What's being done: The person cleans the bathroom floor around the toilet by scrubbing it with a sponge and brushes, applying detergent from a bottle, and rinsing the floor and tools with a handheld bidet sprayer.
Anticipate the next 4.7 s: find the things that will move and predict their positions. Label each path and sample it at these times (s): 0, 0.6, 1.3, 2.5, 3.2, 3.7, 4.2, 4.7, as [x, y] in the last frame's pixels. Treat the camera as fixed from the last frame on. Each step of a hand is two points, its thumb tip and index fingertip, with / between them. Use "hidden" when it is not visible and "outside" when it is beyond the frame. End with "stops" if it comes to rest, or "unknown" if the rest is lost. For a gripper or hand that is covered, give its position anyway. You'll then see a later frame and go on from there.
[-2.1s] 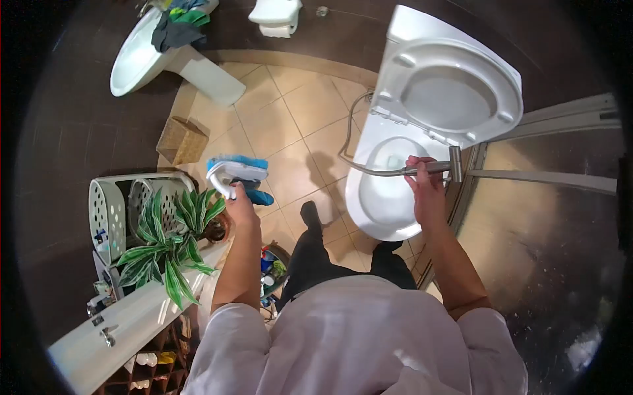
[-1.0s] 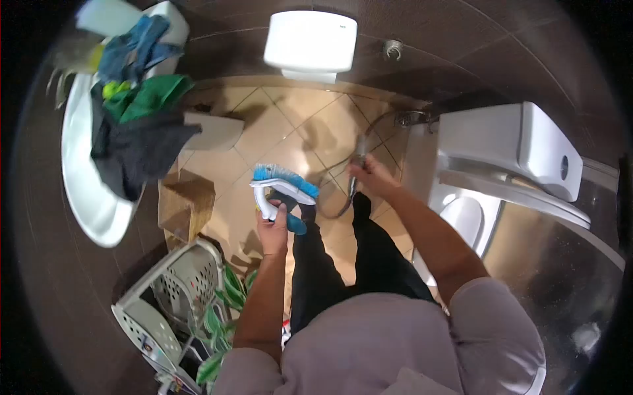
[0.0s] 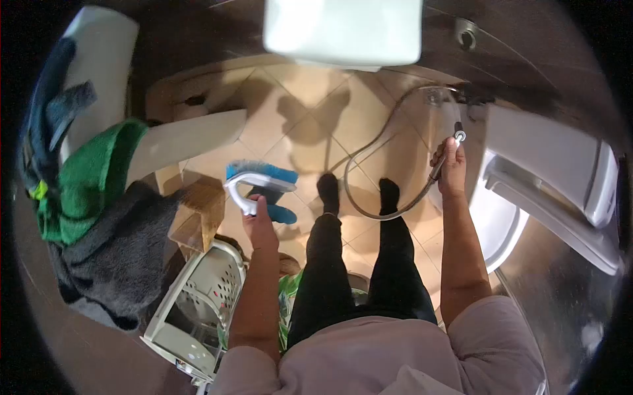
chrome handheld bidet sprayer: [455, 143] [454, 151] [433, 178] [315, 205] [557, 98] [508, 27] [508, 43] [508, 43]
blue and white scrub brush: [259, 186] [275, 178] [285, 181] [264, 168] [282, 167] [287, 165] [285, 161] [299, 156]
yellow sponge with dark scouring side: [265, 196] [282, 188] [288, 193] hidden [292, 180] [294, 178] [293, 175] [303, 172]
left hand: [262, 195]/[259, 194] [277, 190]/[275, 188] [285, 193]/[281, 191] [270, 172]/[270, 172] [282, 176]/[282, 176] [289, 175]/[287, 176] [288, 170]/[285, 169] [299, 166]/[296, 165]
right hand: [442, 134]/[435, 144] [436, 149]/[431, 157] [413, 190]/[416, 192] [323, 215]/[320, 203] [524, 59]/[541, 58] [480, 12]/[494, 12] [409, 223]/[410, 212] [402, 323]/[401, 316]

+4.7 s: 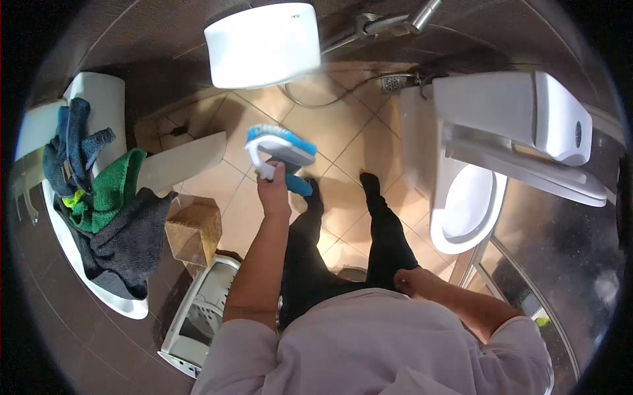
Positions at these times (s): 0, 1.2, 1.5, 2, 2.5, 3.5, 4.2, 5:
blue and white scrub brush: [280, 153] [347, 120] [360, 120] [374, 137] stops
yellow sponge with dark scouring side: [285, 166] [329, 119] [349, 108] [383, 103] [384, 91] [396, 82] [388, 81] [377, 81]
left hand: [281, 161]/[279, 161] [347, 128]/[336, 120] [356, 121]/[355, 114] [382, 114]/[386, 108] [386, 97]/[382, 88] [403, 78]/[401, 77] [372, 87]/[370, 80] [378, 83]/[376, 77]
right hand: [395, 284]/[394, 279] [439, 156]/[443, 146] [427, 142]/[428, 133] [439, 175]/[448, 171] [439, 158]/[467, 158] [440, 149]/[452, 150] stops

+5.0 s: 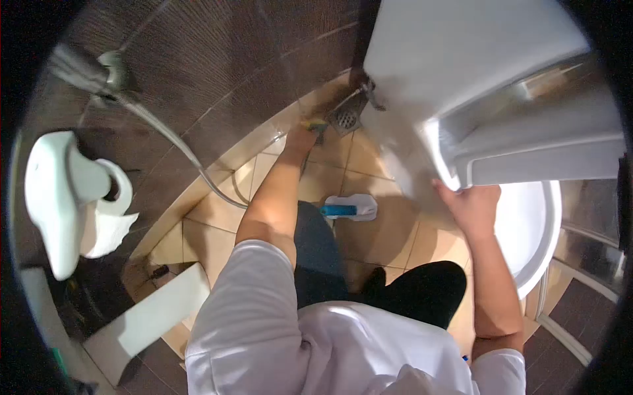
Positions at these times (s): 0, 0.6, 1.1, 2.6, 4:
yellow sponge with dark scouring side: [315, 127] [347, 109] [342, 126] [326, 130] [330, 113]
left hand: [317, 130]/[312, 123] [334, 109]/[338, 96] [335, 143]/[341, 131] [318, 141]/[319, 133] [328, 127]/[331, 118]
right hand: [442, 183]/[463, 163] [439, 182]/[458, 172] [407, 211]/[416, 196] [293, 7]/outside outside

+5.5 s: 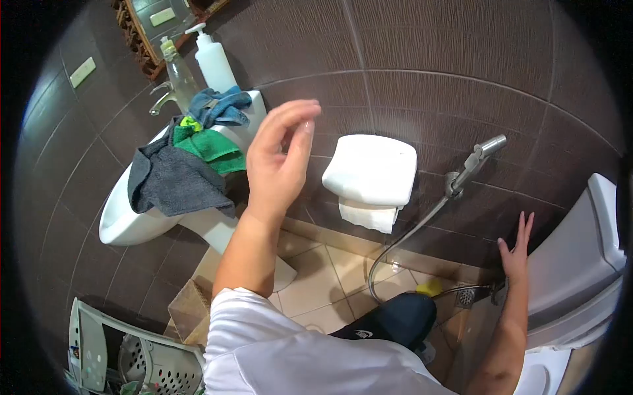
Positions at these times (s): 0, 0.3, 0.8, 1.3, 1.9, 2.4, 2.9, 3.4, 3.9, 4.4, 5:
clear bottle of yellow detergent: [180, 77] [180, 73] [180, 71] [174, 38] [419, 247] [414, 262] [427, 260] [426, 253] [310, 71] [130, 37] [181, 60]
left hand: [308, 123]/[313, 109] [188, 18]/[170, 15] [196, 70]/[175, 73] [188, 33]/[175, 26] [418, 271]/[424, 240] [412, 261]/[416, 253] [425, 258]/[428, 248] [423, 262]/[425, 235] [308, 67]/[287, 51] [149, 43]/[116, 53] [181, 73]/[175, 65]
right hand: [505, 239]/[525, 208] [504, 253]/[525, 227] [503, 255]/[522, 228] [501, 255]/[518, 231] [499, 259]/[511, 238] [496, 257]/[506, 238] stops

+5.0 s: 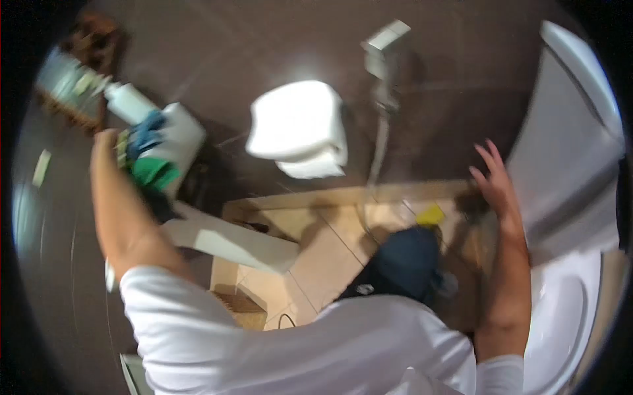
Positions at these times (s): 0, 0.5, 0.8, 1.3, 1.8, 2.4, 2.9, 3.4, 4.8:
yellow sponge with dark scouring side: [430, 215] [430, 215] [430, 215] [464, 202] [481, 220] [476, 220] [453, 208] [451, 210] [432, 212]
left hand: [112, 123]/[105, 120] [426, 199]/[429, 195] [430, 216]/[422, 205] [461, 202]/[464, 191] [479, 221]/[483, 214] [472, 223]/[474, 219] [450, 206]/[450, 195] [450, 216]/[456, 207] [428, 217]/[435, 211]

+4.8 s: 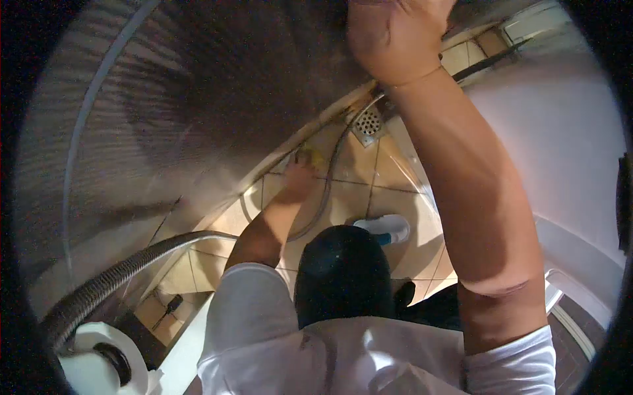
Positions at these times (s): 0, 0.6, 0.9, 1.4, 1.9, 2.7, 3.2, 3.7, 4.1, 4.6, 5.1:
blue and white scrub brush: [384, 230] [376, 236] [395, 172] [368, 156] [384, 170] [401, 179] [413, 185] [384, 156] [358, 187] [412, 201] [373, 211]
left hand: [310, 167]/[313, 152] [307, 154]/[308, 148] [307, 153]/[309, 146] [303, 155]/[308, 147] [302, 155]/[306, 144] [304, 149]/[302, 142] [307, 154]/[307, 148] [306, 153]/[307, 145] [301, 158]/[304, 149] [301, 154]/[307, 147] [300, 153]/[305, 145]

